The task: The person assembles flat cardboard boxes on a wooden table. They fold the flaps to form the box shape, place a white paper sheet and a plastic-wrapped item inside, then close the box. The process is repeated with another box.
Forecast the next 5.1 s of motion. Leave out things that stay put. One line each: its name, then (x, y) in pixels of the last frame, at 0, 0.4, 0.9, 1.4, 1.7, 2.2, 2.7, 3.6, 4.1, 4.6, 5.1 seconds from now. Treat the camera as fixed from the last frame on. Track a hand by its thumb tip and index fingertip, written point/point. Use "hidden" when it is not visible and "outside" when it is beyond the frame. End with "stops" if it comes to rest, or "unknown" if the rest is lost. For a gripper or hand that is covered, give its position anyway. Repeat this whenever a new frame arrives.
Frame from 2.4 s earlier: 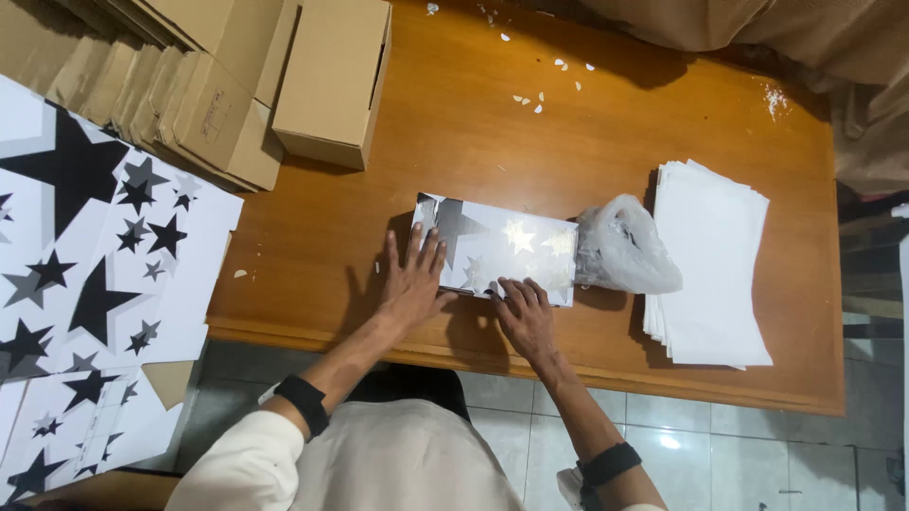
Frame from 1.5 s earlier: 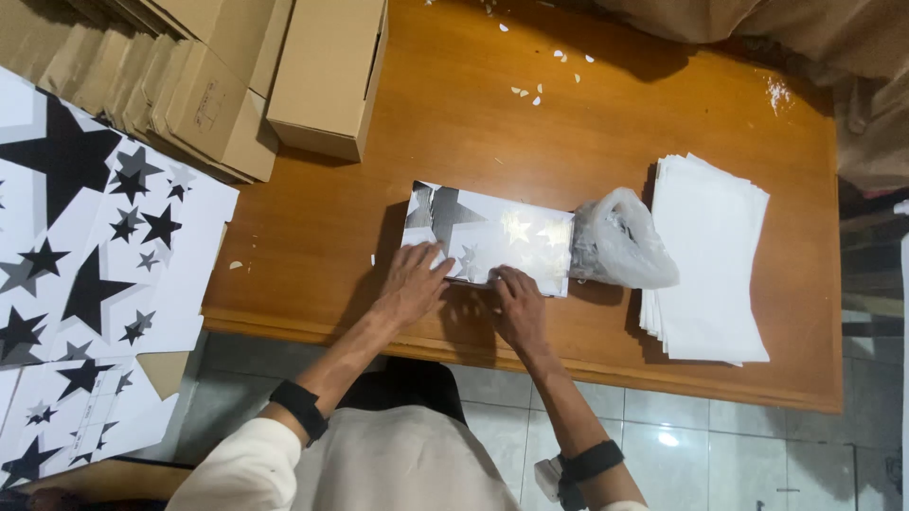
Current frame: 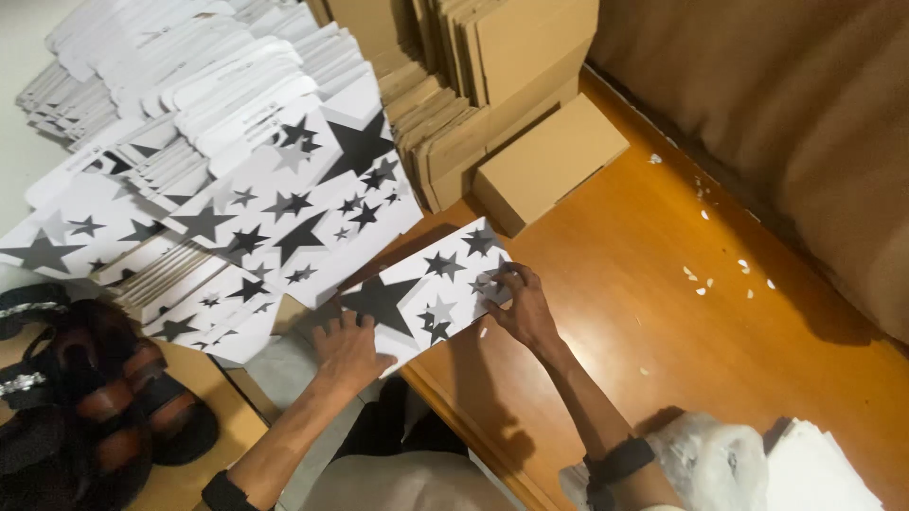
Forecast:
white star-patterned box: (426, 294) (437, 255) (453, 244) (516, 238) (540, 222) (572, 205) (576, 194) (592, 167) (586, 149) stops
plain brown cardboard box: (551, 163) (551, 163) (567, 173) (641, 208) (665, 246) (707, 217) (700, 214) (644, 218) (642, 202) (643, 190) (643, 190)
white star-patterned box: (291, 227) (291, 227) (291, 227) (291, 227) (291, 227) (291, 227) (291, 227) (291, 227) (291, 227) (291, 227) (333, 210)
left hand: (394, 360)/(368, 313) (398, 336)/(377, 281) (431, 325)/(419, 242) (504, 322)/(492, 249) (523, 304)/(511, 237) (571, 267)/(597, 207) (647, 237)/(664, 192) (538, 223)/(577, 197) (541, 235)/(564, 197) (373, 226)/(351, 182) (273, 240)/(219, 214)
right hand: (489, 304)/(495, 276) (490, 253)/(498, 229) (524, 227)/(538, 199) (604, 258)/(637, 251) (648, 285)/(662, 283) (694, 259)/(730, 257) (693, 231)/(703, 239) (604, 244)/(650, 239) (598, 242)/(635, 220) (404, 205)/(406, 181) (335, 151)/(341, 96)

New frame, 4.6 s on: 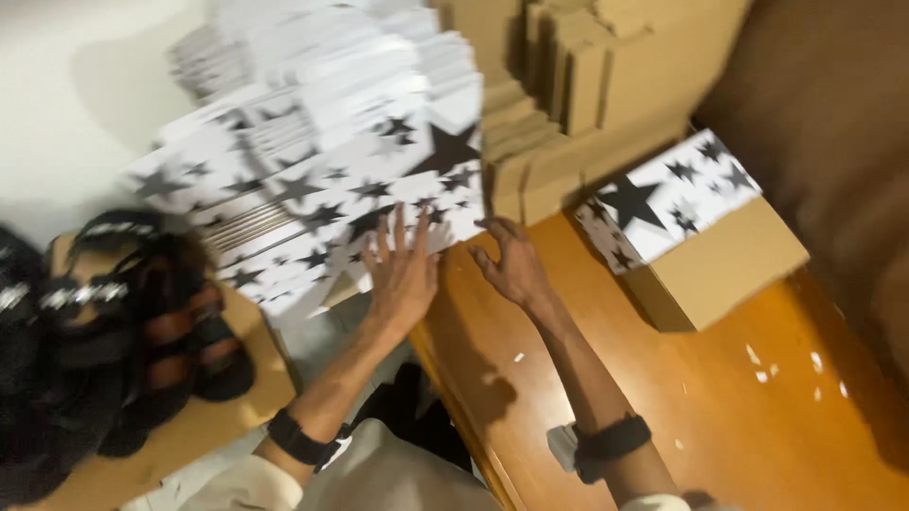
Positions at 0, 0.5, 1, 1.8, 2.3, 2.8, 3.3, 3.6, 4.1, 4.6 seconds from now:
white star-patterned box: (372, 220) (396, 226) (495, 293) (649, 430) (640, 433) (612, 416) (606, 425) (603, 415) (596, 411) (603, 418)
left hand: (436, 261)/(426, 214) (339, 256)/(295, 222) (460, 268)/(455, 263) (584, 450)/(642, 379) (622, 378)/(663, 352) (602, 341)/(595, 311) (592, 380)/(598, 343) (621, 372)/(605, 352) (613, 351)/(605, 317) (572, 388)/(588, 340)
right hand: (473, 247)/(479, 222) (416, 180)/(436, 129) (622, 270)/(688, 218) outside outside outside/(731, 494) outside/(741, 504) (715, 492)/outside (652, 479)/(685, 465) outside

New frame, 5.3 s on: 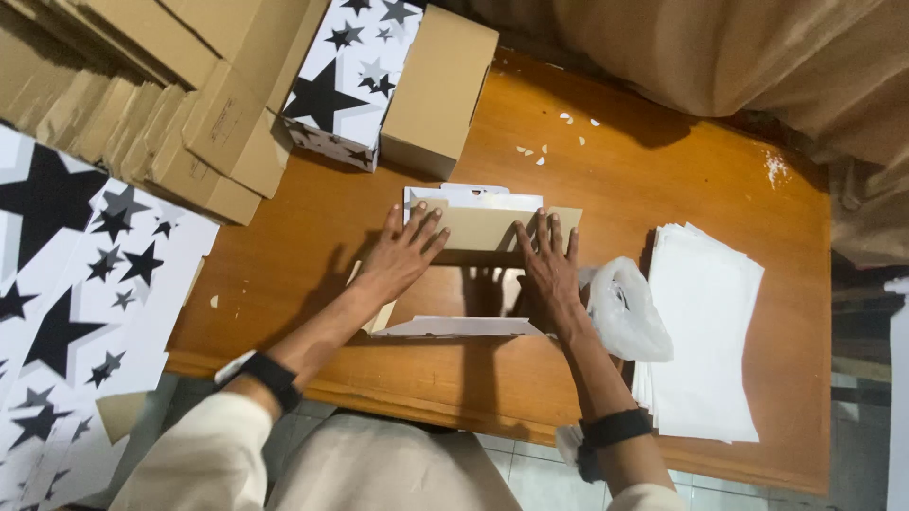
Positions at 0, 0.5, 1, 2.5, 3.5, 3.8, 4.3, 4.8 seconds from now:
white star-patterned box: (469, 265) (464, 272) (460, 282) (473, 254) (491, 267) (496, 342) (432, 323) (417, 313)
left hand: (422, 258)/(451, 229) (418, 258)/(423, 247) (400, 248)/(394, 232) (407, 268)/(375, 232) (429, 298)/(411, 258) (474, 300)/(451, 217) (390, 237)/(378, 213) (378, 234)/(384, 222)
right hand: (539, 253)/(520, 220) (528, 278)/(521, 265) (566, 294)/(572, 271) (566, 306)/(570, 259) (563, 301)/(586, 262) (571, 325)/(566, 291) (519, 282)/(525, 267) (522, 283)/(531, 291)

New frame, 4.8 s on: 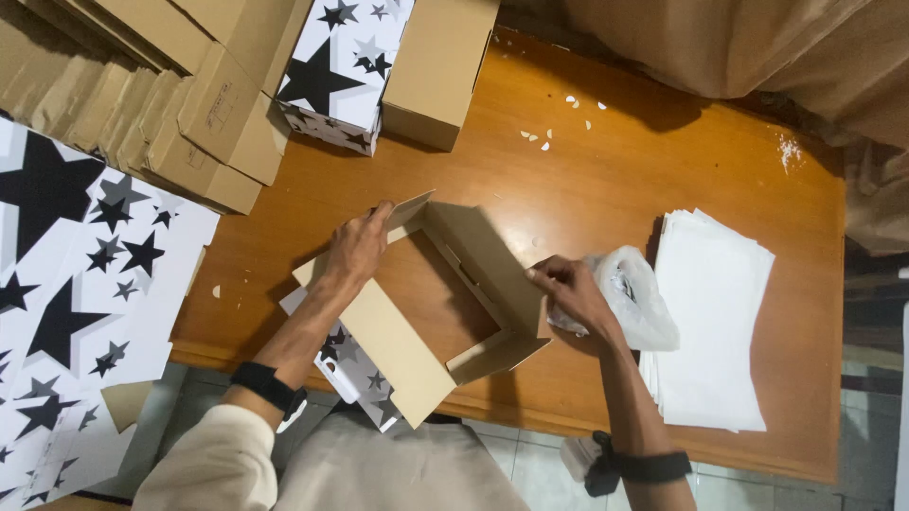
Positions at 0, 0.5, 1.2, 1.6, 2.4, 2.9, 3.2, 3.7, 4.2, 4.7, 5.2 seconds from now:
white star-patterned box: (422, 305) (419, 309) (417, 300) (413, 310) (409, 296) (417, 290) (438, 295) (441, 297) (440, 281) (446, 283) (442, 303)
left hand: (381, 224)/(388, 213) (402, 215)/(407, 205) (445, 240)/(462, 225) (431, 232)/(437, 226) (406, 205)/(403, 189) (395, 231)/(396, 220) (399, 227)/(385, 206) (385, 226)/(385, 216) (382, 246)/(369, 206) (363, 236)/(361, 233) (352, 288)/(344, 275)
right hand: (528, 274)/(538, 282) (494, 307)/(500, 281) (507, 308)/(505, 280) (515, 297)/(516, 294) (483, 312)/(502, 248) (506, 286)/(511, 253) (555, 258)/(571, 220) (514, 255)/(505, 224) (529, 282)/(537, 253) (542, 318)/(530, 305) (496, 332)/(538, 287)

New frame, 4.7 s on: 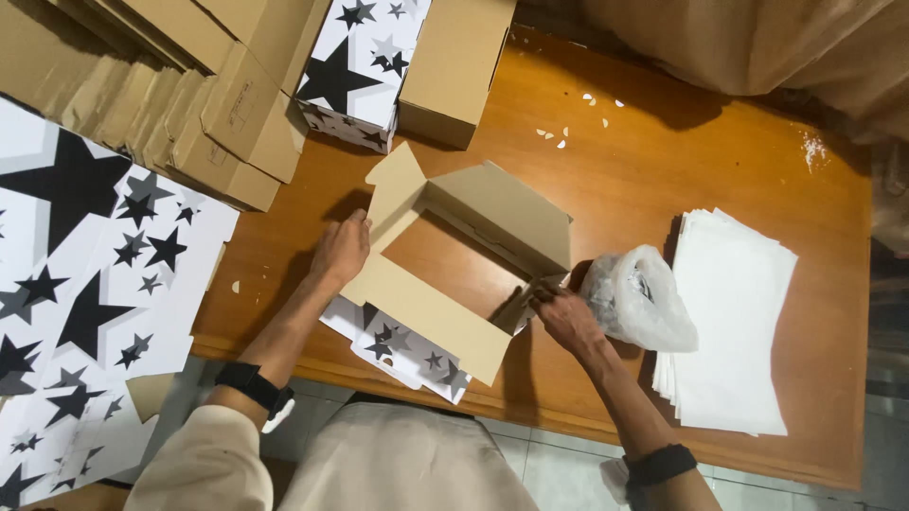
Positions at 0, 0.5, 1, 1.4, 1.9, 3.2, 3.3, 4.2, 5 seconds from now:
white star-patterned box: (447, 273) (444, 291) (449, 281) (459, 286) (471, 279) (468, 289) (468, 288) (465, 287) (458, 298)
left hand: (367, 222)/(365, 220) (355, 274)/(347, 261) (337, 275)/(326, 250) (360, 332)/(379, 296) (405, 290)/(372, 237) (463, 304)/(463, 264) (462, 305)/(462, 266) (417, 278)/(433, 245) (449, 228)/(449, 187)
right hand: (542, 310)/(531, 298) (497, 321)/(540, 277) (570, 297)/(566, 319) (546, 364)/(526, 326) (529, 318)/(556, 283) (514, 311)/(528, 281) (513, 311)/(528, 280) (459, 306)/(478, 263) (546, 269)/(559, 241)

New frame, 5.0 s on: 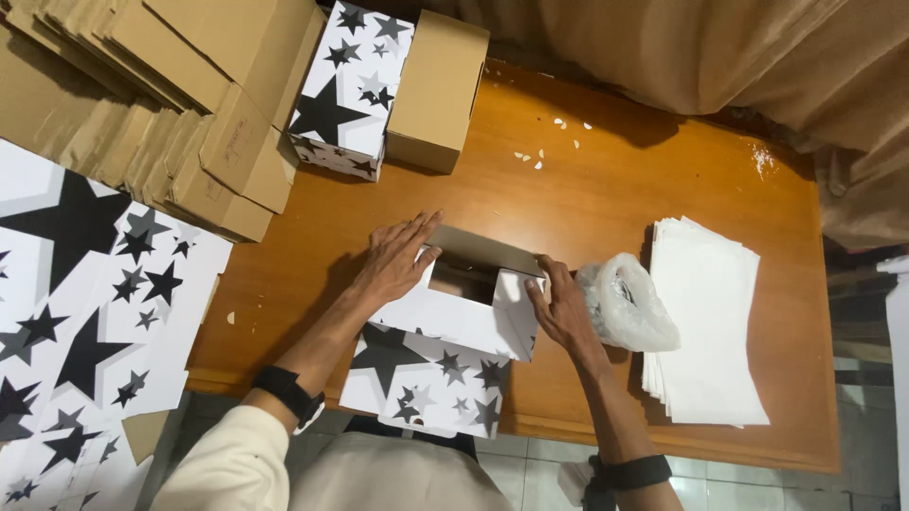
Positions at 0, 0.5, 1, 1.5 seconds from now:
white star-patterned box: (447, 315) (440, 318) (445, 316) (490, 242)
left hand: (434, 249)/(430, 210) (413, 284)/(377, 229) (384, 258)/(364, 242) (354, 217)/(357, 206)
right hand: (529, 280)/(539, 253) (482, 329)/(492, 304) (518, 303)/(550, 288) (645, 283)/(610, 273)

